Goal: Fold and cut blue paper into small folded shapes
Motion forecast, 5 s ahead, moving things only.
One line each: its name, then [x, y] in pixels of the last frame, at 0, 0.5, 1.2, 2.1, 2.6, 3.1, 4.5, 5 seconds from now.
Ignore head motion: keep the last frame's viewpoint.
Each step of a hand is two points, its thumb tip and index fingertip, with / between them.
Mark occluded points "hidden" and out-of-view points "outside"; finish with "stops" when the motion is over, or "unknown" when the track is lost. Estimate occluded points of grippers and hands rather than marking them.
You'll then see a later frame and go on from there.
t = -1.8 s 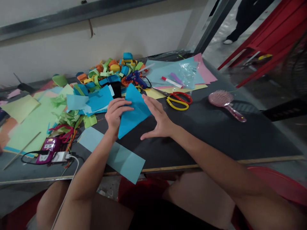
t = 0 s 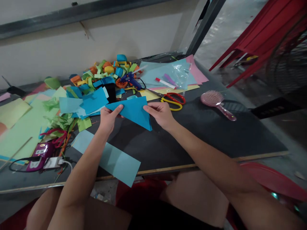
folded blue paper triangle: [135, 110] [135, 111] [128, 111] [129, 105] [128, 105] [132, 113] [124, 104] [106, 97]
left hand: [123, 106]/[121, 111] [131, 113]/[128, 108] [132, 113]/[129, 114] [125, 114]/[132, 107] [126, 114]/[130, 107] [126, 114]/[130, 107] [136, 111]/[133, 117] [125, 104]/[123, 112]
right hand: [144, 106]/[151, 115] [143, 108]/[147, 114] [143, 111]/[143, 107] [145, 108]/[141, 109] [143, 109]/[142, 109] [147, 103]/[143, 107] [137, 117]/[142, 122] [161, 102]/[162, 99]

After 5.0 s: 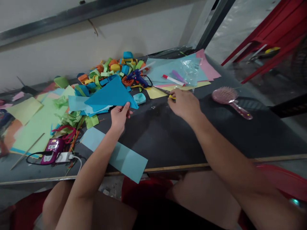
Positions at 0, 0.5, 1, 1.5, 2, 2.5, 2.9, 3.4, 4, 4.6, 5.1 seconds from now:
folded blue paper triangle: [113, 95] [110, 95] [106, 96] [113, 95] [125, 99] [122, 99] [120, 100] [107, 97] [100, 99] [102, 99] [104, 100]
red and yellow handled scissors: [170, 95] [171, 96] [165, 97] [161, 99] [155, 105] [150, 107] [146, 109] [149, 104] [149, 113] [149, 116] [149, 116]
left hand: [132, 101]/[130, 109] [130, 100]/[128, 108] [126, 99]/[125, 107] [134, 103]/[132, 110] [135, 104]/[131, 107] [135, 105]/[130, 108] [137, 107]/[132, 110] [125, 101]/[122, 104] [119, 99]/[117, 100] [122, 99]/[118, 99] [124, 100]/[120, 101]
right hand: [168, 99]/[170, 96] [182, 105]/[183, 98] [164, 104]/[169, 103] [149, 108]/[153, 109] [142, 115]/[148, 110] [141, 118]/[147, 115] [140, 120]/[145, 119] [143, 117]/[149, 115] [144, 123]/[154, 122] [142, 124]/[157, 125] [142, 123]/[158, 124]

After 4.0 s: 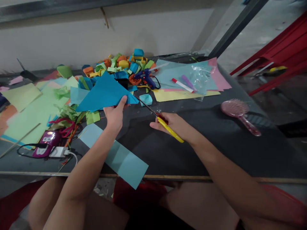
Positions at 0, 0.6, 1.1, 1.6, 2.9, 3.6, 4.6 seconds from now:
folded blue paper triangle: [106, 93] [108, 94] [110, 95] [111, 95] [108, 95] [107, 95] [115, 96]
left hand: [126, 96]/[123, 97] [130, 97]/[124, 96] [131, 98]/[126, 99] [131, 98]/[127, 101] [130, 97]/[125, 97] [129, 97]/[124, 96] [134, 99]/[130, 101]
right hand: [149, 125]/[159, 125] [148, 126]/[162, 129] [148, 125]/[164, 128] [148, 124]/[166, 128] [150, 124]/[166, 128] [149, 123]/[166, 129] [147, 125]/[156, 127]

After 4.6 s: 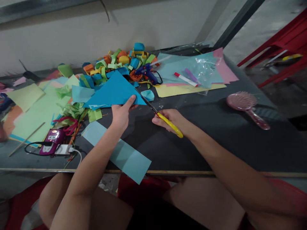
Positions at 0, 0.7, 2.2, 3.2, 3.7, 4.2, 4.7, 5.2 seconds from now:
folded blue paper triangle: [115, 93] [121, 94] [121, 93] [120, 93] [125, 97] [125, 96] [125, 96] [131, 97]
left hand: [135, 95]/[131, 97] [141, 97]/[136, 100] [140, 96]/[135, 103] [140, 96]/[135, 103] [146, 100]/[140, 106] [144, 100]/[140, 107] [137, 97]/[136, 108] [144, 101]/[143, 113]
right hand: [149, 121]/[158, 123] [148, 119]/[162, 123] [151, 120]/[167, 123] [149, 120]/[160, 123] [151, 120]/[156, 124] [151, 119]/[159, 123] [150, 119]/[154, 124] [150, 119]/[151, 122]

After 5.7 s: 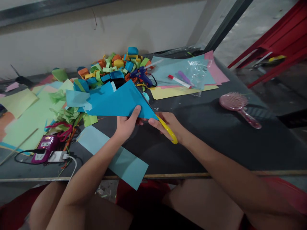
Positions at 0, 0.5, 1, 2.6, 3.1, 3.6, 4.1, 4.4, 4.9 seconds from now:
folded blue paper triangle: [127, 102] [126, 103] [126, 103] hidden [142, 112] [134, 99] [149, 92] [131, 95] [134, 93]
red and yellow handled scissors: [157, 116] [157, 116] [157, 115] [171, 98] [171, 99] [178, 98] [188, 97] [168, 98] [164, 99]
right hand: [145, 121]/[151, 127] [146, 122]/[152, 127] [148, 120]/[156, 127] [158, 101]/[157, 111] [153, 111]/[156, 111] [154, 109]/[155, 110] [159, 103]/[160, 95] [148, 113]/[150, 105] [148, 111]/[153, 108]

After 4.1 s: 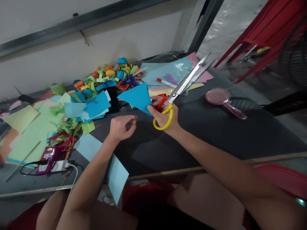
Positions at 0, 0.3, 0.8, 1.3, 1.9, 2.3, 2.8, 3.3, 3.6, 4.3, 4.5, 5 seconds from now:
folded blue paper triangle: [137, 98] [122, 103] [125, 100] [122, 103] [127, 111] [122, 106] [99, 104] [102, 103] [113, 102] [116, 106] [120, 101] [128, 103]
red and yellow handled scissors: [171, 99] [155, 102] [152, 103] [151, 105] [152, 106] [152, 106] [150, 108] [147, 115] [151, 108] stops
left hand: [135, 122]/[137, 120] [128, 109]/[129, 116] [114, 103]/[110, 113] [120, 108]/[115, 112] [139, 118]/[136, 119] [138, 117]/[137, 118] [119, 105]/[121, 109] [119, 105]/[122, 111] [132, 111]/[133, 116] [140, 116]/[138, 121] [133, 111]/[134, 117] [133, 112]/[131, 117]
right hand: [147, 107]/[148, 100] [139, 117]/[141, 109] [139, 115]/[145, 112] [138, 118]/[145, 115] [140, 117]/[147, 116] [139, 118]/[145, 116] [142, 118]/[150, 118] [140, 126]/[150, 125] [140, 117]/[145, 120] [139, 119]/[145, 121] [140, 118]/[147, 119] [138, 118]/[140, 120]

